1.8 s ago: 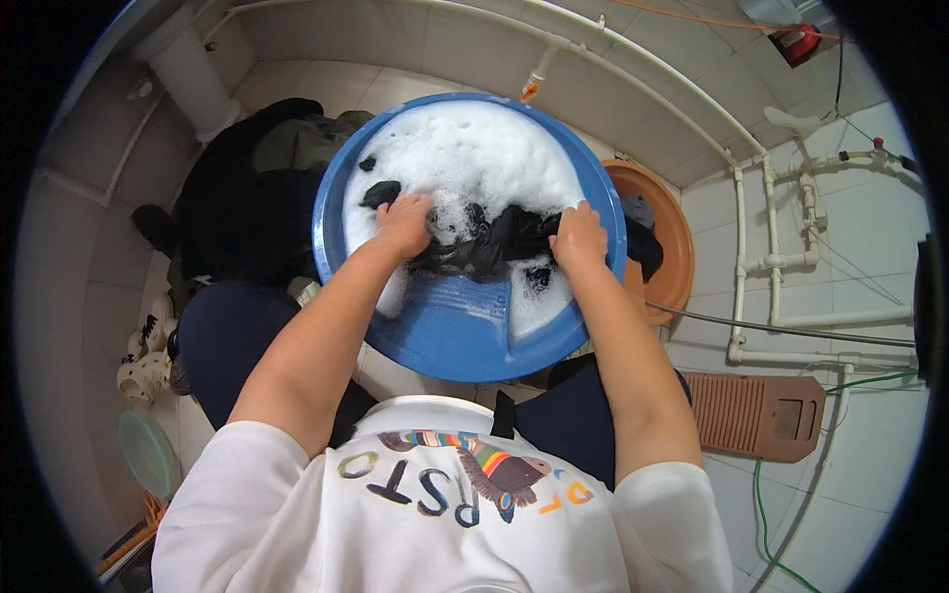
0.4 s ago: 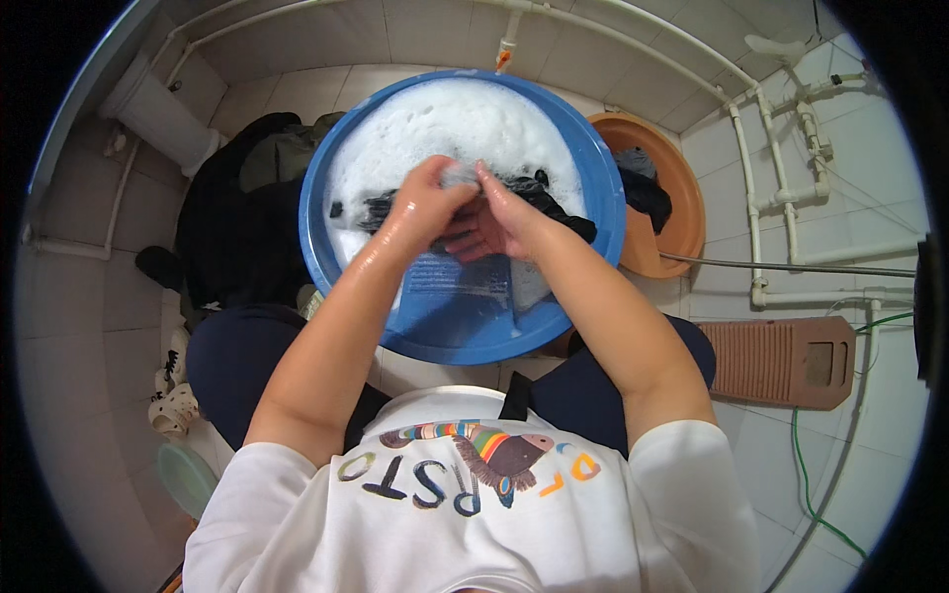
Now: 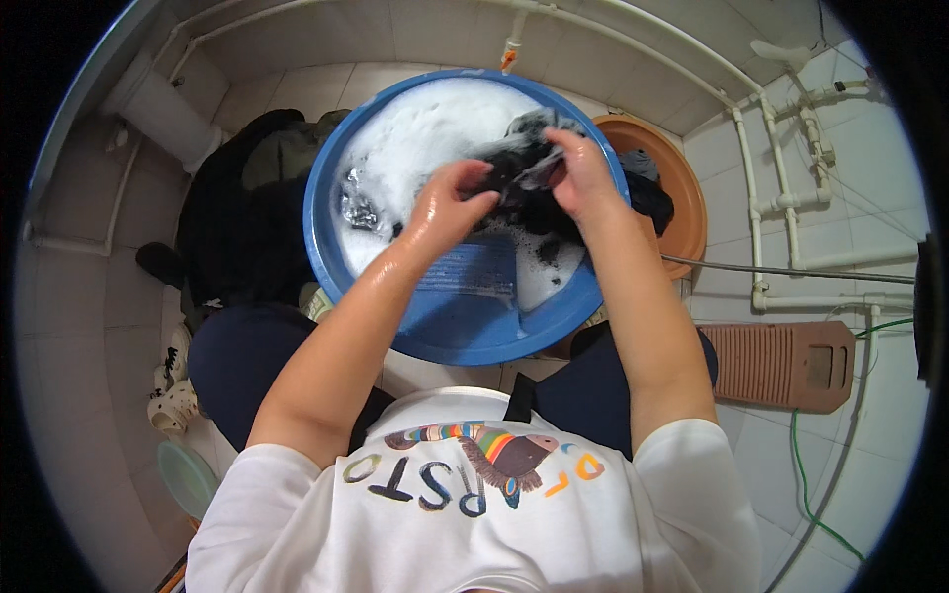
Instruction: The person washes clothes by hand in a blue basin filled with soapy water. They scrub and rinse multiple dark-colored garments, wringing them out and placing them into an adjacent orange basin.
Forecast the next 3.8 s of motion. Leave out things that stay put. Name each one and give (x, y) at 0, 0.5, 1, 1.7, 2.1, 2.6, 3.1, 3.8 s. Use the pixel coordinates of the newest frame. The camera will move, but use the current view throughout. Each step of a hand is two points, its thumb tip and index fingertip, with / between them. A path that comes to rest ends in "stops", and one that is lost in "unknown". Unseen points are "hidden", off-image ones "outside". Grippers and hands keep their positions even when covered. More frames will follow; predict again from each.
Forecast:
black wet garment: (519, 178) (501, 182) (456, 208) (429, 187) (461, 201) (485, 191) (462, 211) (449, 200)
left hand: (492, 205)/(486, 173) (453, 184)/(469, 180) (396, 141)/(441, 140) (349, 135)/(381, 114) (406, 181)/(431, 175) (429, 174)/(460, 184) (442, 194)/(469, 194) (402, 175)/(421, 176)
right hand: (548, 128)/(537, 129) (500, 149)/(486, 143) (458, 268)/(456, 240) (465, 209)/(469, 183) (532, 220)/(542, 203) (439, 228)/(449, 212) (450, 188)/(464, 192) (510, 202)/(529, 196)

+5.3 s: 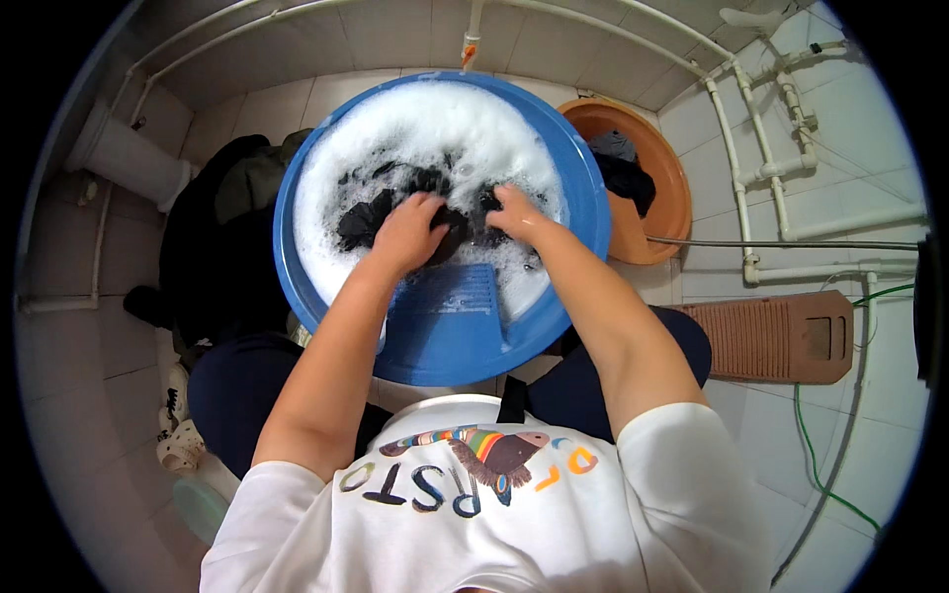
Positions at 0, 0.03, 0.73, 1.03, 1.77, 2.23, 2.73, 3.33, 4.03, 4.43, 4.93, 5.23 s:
black wet garment: (448, 222) (454, 223) (441, 200) (450, 227) (450, 231) (449, 210) (454, 225) (452, 201) (456, 224) (446, 228) (451, 254) (459, 240)
left hand: (450, 224)/(442, 198) (445, 230)/(435, 204) (398, 182)/(436, 189) (426, 199)/(449, 201) (421, 188)/(439, 191) (413, 205)/(440, 202) (426, 187)/(451, 198) (395, 194)/(419, 191) (443, 191)/(461, 204) (424, 192)/(444, 193) (436, 202)/(450, 201) (443, 192)/(465, 196)
right hand: (493, 214)/(507, 197) (497, 211)/(510, 193) (426, 257)/(427, 222) (442, 205)/(458, 210) (507, 220)/(521, 218) (404, 265)/(411, 250) (476, 185)/(488, 188) (393, 246)/(408, 232) (474, 174)/(492, 183) (481, 199)/(500, 192) (434, 204)/(441, 205) (473, 185)/(477, 184)

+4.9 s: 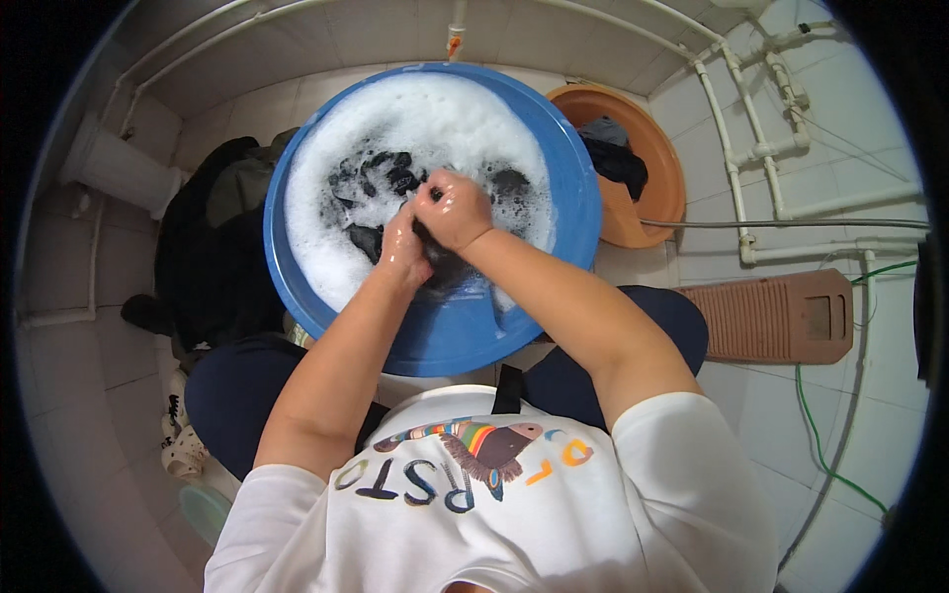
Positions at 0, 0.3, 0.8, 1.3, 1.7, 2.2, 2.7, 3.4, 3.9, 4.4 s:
black wet garment: (434, 245) (441, 230) (437, 211) (425, 184) (449, 203) (440, 217) (429, 215) (456, 218) (439, 213) (458, 198)
left hand: (415, 194)/(430, 192) (422, 183)/(444, 186) (409, 247)/(390, 222) (386, 176)/(405, 176) (395, 196)/(416, 193) (401, 178)/(428, 187) (403, 185)/(417, 186) (395, 193)/(423, 192) (393, 185)/(394, 183) (402, 192)/(424, 189)
right hand: (412, 197)/(420, 196) (451, 174)/(456, 173) (469, 214)/(477, 194) (461, 190)/(467, 169) (396, 242)/(407, 211) (446, 176)/(461, 176) (461, 180)/(471, 178) (384, 217)/(392, 220) (476, 211)/(495, 204) (384, 219)/(403, 217)

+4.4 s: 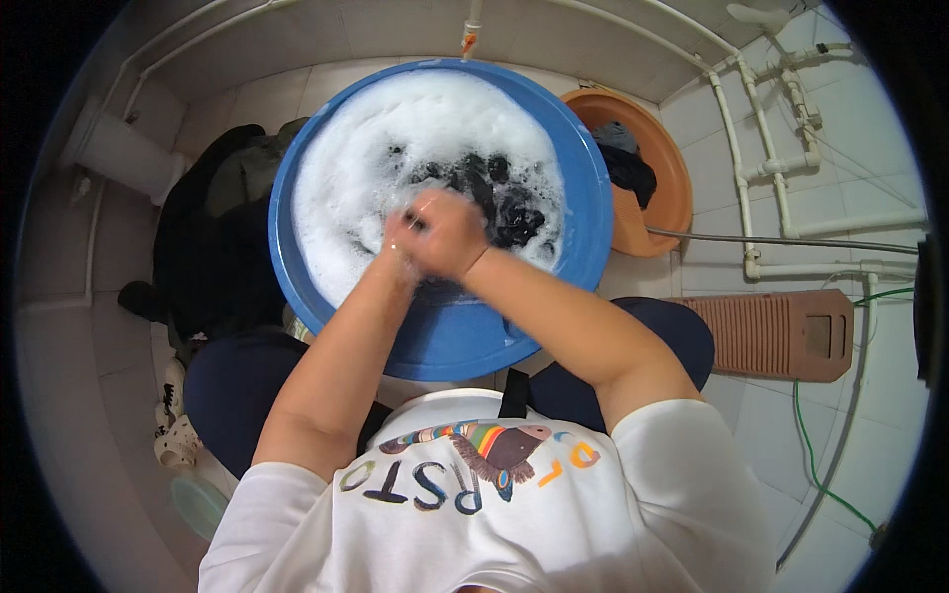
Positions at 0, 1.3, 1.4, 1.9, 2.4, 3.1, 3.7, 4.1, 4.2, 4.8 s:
black wet garment: (474, 200) (450, 203) (451, 202) (423, 205) (464, 207) (435, 217) (455, 209) (430, 215) (431, 210) (440, 206)
left hand: (417, 190)/(439, 189) (395, 237)/(395, 202) (397, 236)/(398, 205) (376, 177)/(396, 175) (387, 179)/(405, 178) (383, 211)/(385, 190) (445, 205)/(439, 189) (404, 183)/(413, 186) (397, 180)/(406, 179) (420, 195)/(441, 199)
right hand: (399, 217)/(417, 216) (500, 203)/(508, 184) (504, 197)/(510, 179) (457, 225)/(471, 199) (380, 254)/(392, 229) (492, 211)/(499, 190) (491, 214)/(516, 199) (453, 203)/(461, 184) (413, 231)/(418, 200) (424, 202)/(430, 206)

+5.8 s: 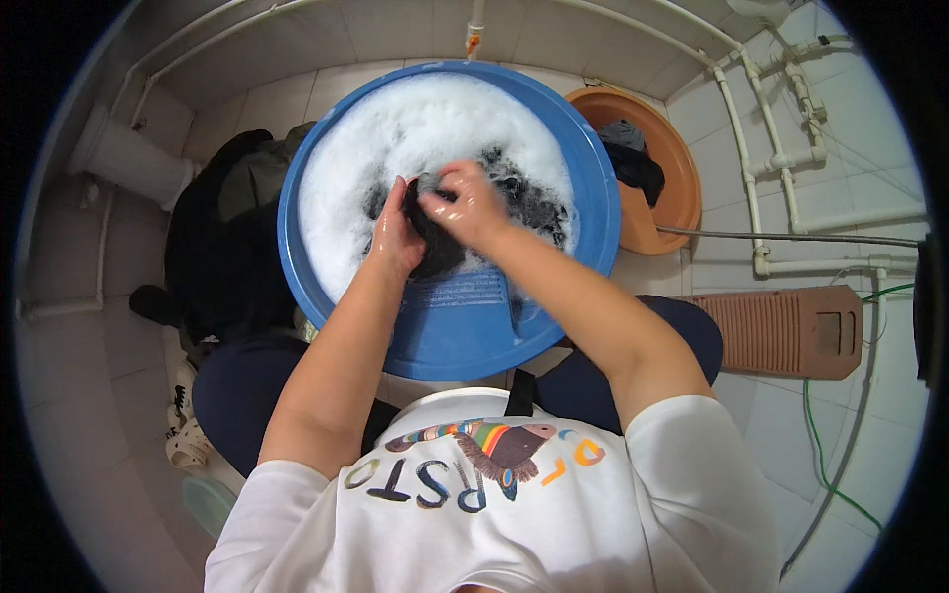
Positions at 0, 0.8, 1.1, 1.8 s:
black wet garment: (437, 230) (456, 232) (469, 218) (441, 225)
left hand: (400, 179)/(428, 183) (434, 169)/(460, 184) (456, 224)/(434, 204) (434, 201)/(433, 198)
right hand: (428, 206)/(443, 197) (474, 165)/(487, 177) (451, 170)/(455, 177) (505, 212)/(526, 211)

